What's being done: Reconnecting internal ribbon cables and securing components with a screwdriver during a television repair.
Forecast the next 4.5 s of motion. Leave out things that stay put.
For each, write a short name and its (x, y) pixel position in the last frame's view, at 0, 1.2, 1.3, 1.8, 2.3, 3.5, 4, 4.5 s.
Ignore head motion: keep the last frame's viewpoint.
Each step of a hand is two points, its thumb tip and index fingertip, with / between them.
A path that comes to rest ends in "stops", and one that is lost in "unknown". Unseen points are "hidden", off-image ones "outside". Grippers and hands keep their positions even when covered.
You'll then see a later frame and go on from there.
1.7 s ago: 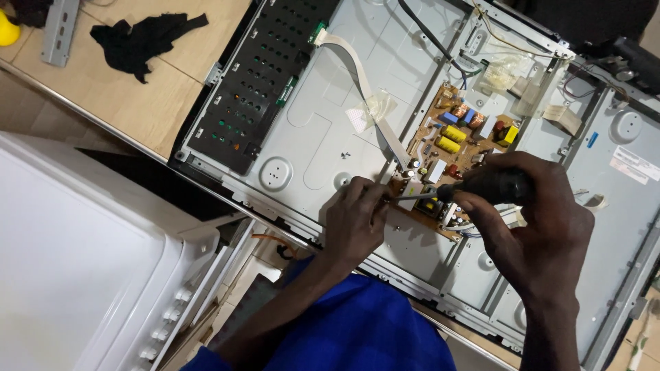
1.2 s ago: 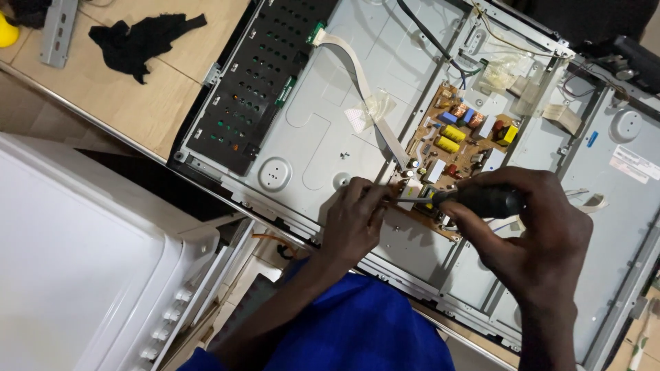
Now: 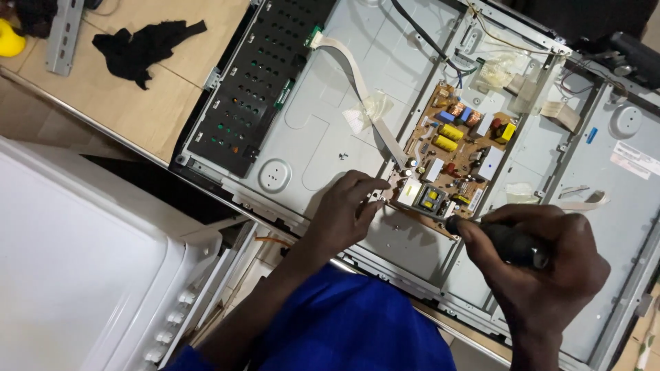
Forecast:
black and yellow screwdriver: (485, 236) (491, 236) (490, 235) (483, 224) (485, 226) (501, 244) (506, 252) (519, 256)
right hand: (462, 218)/(517, 222) (466, 217)/(519, 226) (466, 214)/(514, 219) (458, 208)/(516, 218) (462, 207)/(513, 214) (487, 235)/(540, 241) (492, 248)/(542, 253) (530, 256)/(579, 264)

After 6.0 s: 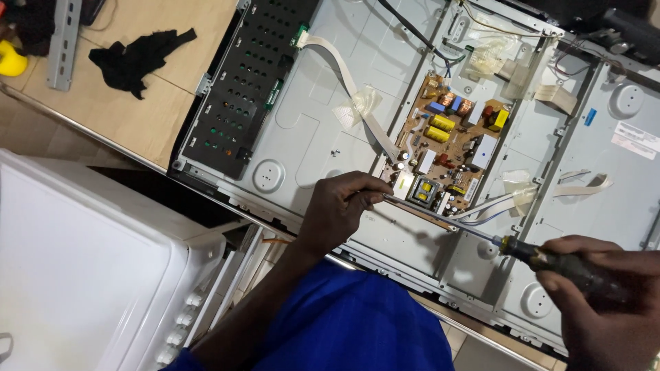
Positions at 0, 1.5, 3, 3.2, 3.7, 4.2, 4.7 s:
black and yellow screwdriver: (528, 254) (563, 237) (432, 186) (427, 196) (403, 180) (401, 194) (412, 181)
left hand: (380, 191)/(391, 192) (377, 212)/(369, 175) (376, 203)/(383, 186) (381, 201)/(386, 167) (365, 186)/(403, 168) (370, 200)/(401, 180) (379, 191)/(405, 173)
right hand: (543, 268)/(601, 261) (605, 216)/(596, 214) (409, 193)/(442, 165) (390, 186)/(437, 180) (415, 205)/(398, 160) (386, 227)/(374, 183) (397, 196)/(399, 168)

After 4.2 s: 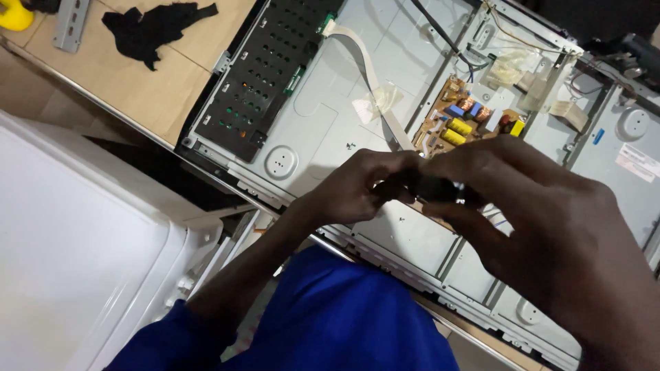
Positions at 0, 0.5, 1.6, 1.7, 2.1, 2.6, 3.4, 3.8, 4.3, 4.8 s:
black and yellow screwdriver: (435, 189) (446, 177) (576, 237) (567, 243) (545, 272) (533, 282) (523, 205) (497, 183) (487, 180) (483, 178)
left hand: (393, 194)/(430, 176) (401, 186)/(431, 170) (408, 192)/(419, 184) (413, 195)/(417, 188) (405, 198)/(424, 198) (419, 201)/(427, 190) (383, 209)/(384, 171) (383, 207)/(398, 172) (389, 201)/(401, 179) (387, 200)/(399, 177)
right hand: (427, 218)/(422, 172) (442, 188)/(449, 160) unknown

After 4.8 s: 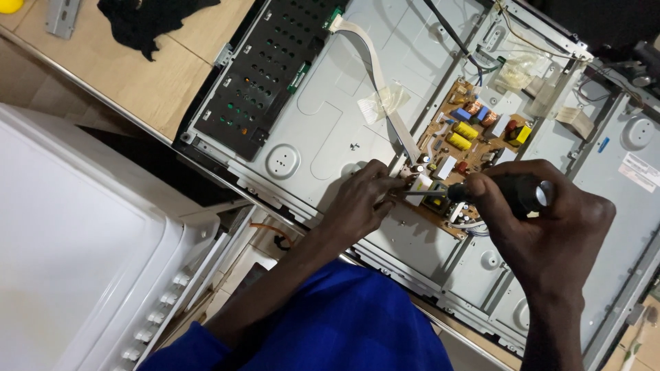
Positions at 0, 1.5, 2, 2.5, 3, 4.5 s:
black and yellow screwdriver: (498, 192) (504, 191) (520, 206) (533, 214) (534, 218) (514, 197)
left hand: (393, 205)/(405, 182) (391, 208)/(405, 179) (392, 194)/(400, 189) (402, 199)/(404, 191) (401, 201)/(400, 195) (389, 214)/(400, 179)
right hand: (470, 171)/(493, 175) (482, 167)/(500, 175) (553, 181)/(551, 191) (596, 198)/(567, 203) (599, 207)/(570, 206) (493, 180)/(530, 181)

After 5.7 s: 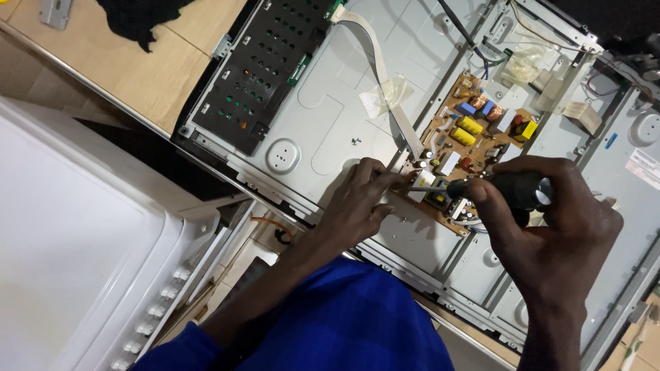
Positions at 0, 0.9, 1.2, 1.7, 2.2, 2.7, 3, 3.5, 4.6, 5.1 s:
black and yellow screwdriver: (497, 190) (464, 189) (450, 188) (462, 184) (481, 188) (482, 187) (486, 179) (469, 184) (464, 182) (435, 190)
left hand: (391, 211)/(403, 178) (412, 197)/(444, 179) (402, 201)/(434, 159) (420, 185)/(453, 169) (440, 215)/(460, 165) (454, 204)/(455, 172) (442, 212)/(466, 168) (437, 188)/(455, 173) (424, 195)/(453, 179) (413, 190)/(439, 163)
right hand: (471, 177)/(508, 176) (423, 220)/(469, 151) (425, 216)/(450, 169) (441, 203)/(457, 163) (416, 197)/(485, 186) (429, 188)/(507, 190) (438, 169)/(513, 184) (440, 224)/(470, 131) (417, 183)/(498, 193) (464, 227)/(427, 168)

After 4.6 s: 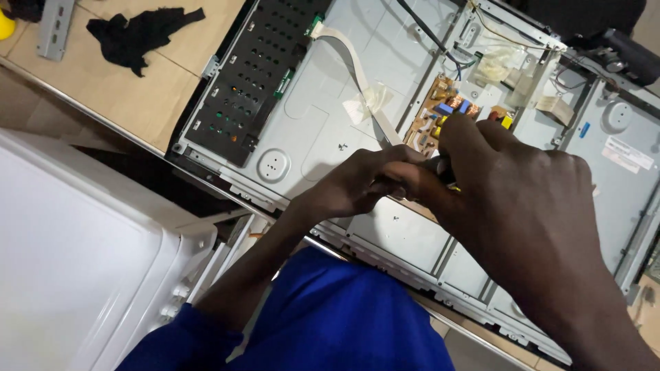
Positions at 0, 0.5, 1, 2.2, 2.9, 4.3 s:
black and yellow screwdriver: (437, 167) (414, 179) (421, 174) (413, 179) (430, 156) (434, 158)
left hand: (405, 184)/(430, 167) (397, 183)/(418, 155) (406, 183)/(420, 162) (391, 186)/(405, 188) (385, 182)/(422, 180) (401, 179)/(417, 162)
right hand: (392, 169)/(466, 172) (440, 207)/(401, 155) (407, 222)/(410, 137) (465, 205)/(408, 163) (406, 162)/(463, 159) (420, 182)/(436, 140)

